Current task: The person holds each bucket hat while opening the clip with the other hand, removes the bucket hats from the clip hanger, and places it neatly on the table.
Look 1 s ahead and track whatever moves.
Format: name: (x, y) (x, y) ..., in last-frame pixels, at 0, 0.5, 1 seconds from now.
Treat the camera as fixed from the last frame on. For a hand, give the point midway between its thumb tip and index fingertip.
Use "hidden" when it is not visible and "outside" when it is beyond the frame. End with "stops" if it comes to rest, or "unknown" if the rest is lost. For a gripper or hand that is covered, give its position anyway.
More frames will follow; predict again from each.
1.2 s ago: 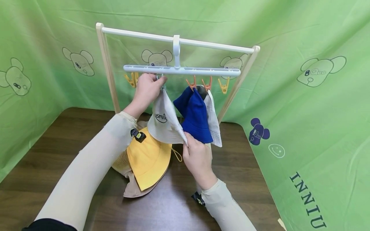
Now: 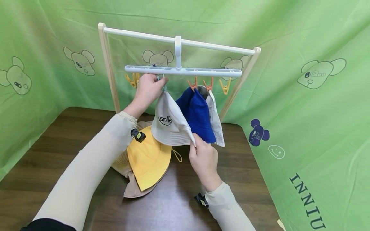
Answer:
white smile bucket hat: (171, 123) (178, 120) (181, 119)
right hand: (202, 138) (209, 139) (213, 136)

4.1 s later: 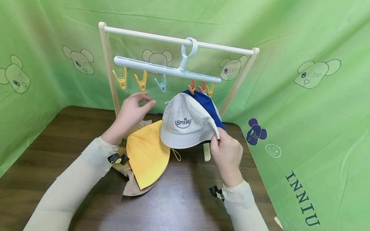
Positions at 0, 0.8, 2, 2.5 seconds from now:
left hand: (164, 102) (147, 114) (138, 118) (135, 118)
right hand: (226, 134) (230, 130) (229, 127) (231, 121)

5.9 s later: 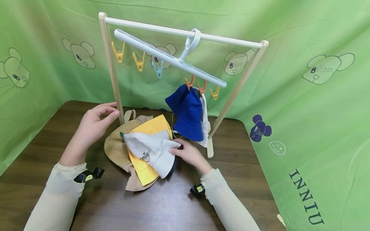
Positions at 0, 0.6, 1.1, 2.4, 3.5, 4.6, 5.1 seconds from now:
white smile bucket hat: (152, 152) (153, 150) (151, 155) (187, 102) (163, 144) (162, 150) (162, 153)
left hand: (128, 113) (126, 112) (125, 111) (121, 109) (121, 110) (126, 112) (127, 113)
right hand: (181, 145) (184, 144) (175, 159) (202, 113) (180, 165) (180, 173) (181, 178)

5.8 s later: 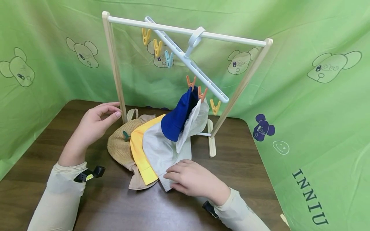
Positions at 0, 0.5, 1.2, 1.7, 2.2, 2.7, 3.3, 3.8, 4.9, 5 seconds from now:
blue bucket hat: (179, 117) (179, 117) (179, 117) (179, 117) (187, 115) (188, 116) (189, 116) (189, 116) (191, 118) hidden
left hand: (131, 114) (135, 116) (140, 120) (142, 120) (144, 121) (154, 119) (169, 104) (186, 102) (199, 86) unknown
right hand: (178, 181) (174, 171) (184, 154) (198, 142) (203, 131) stops

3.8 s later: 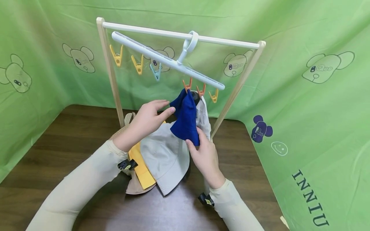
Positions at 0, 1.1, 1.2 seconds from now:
left hand: (182, 105) (195, 88) unknown

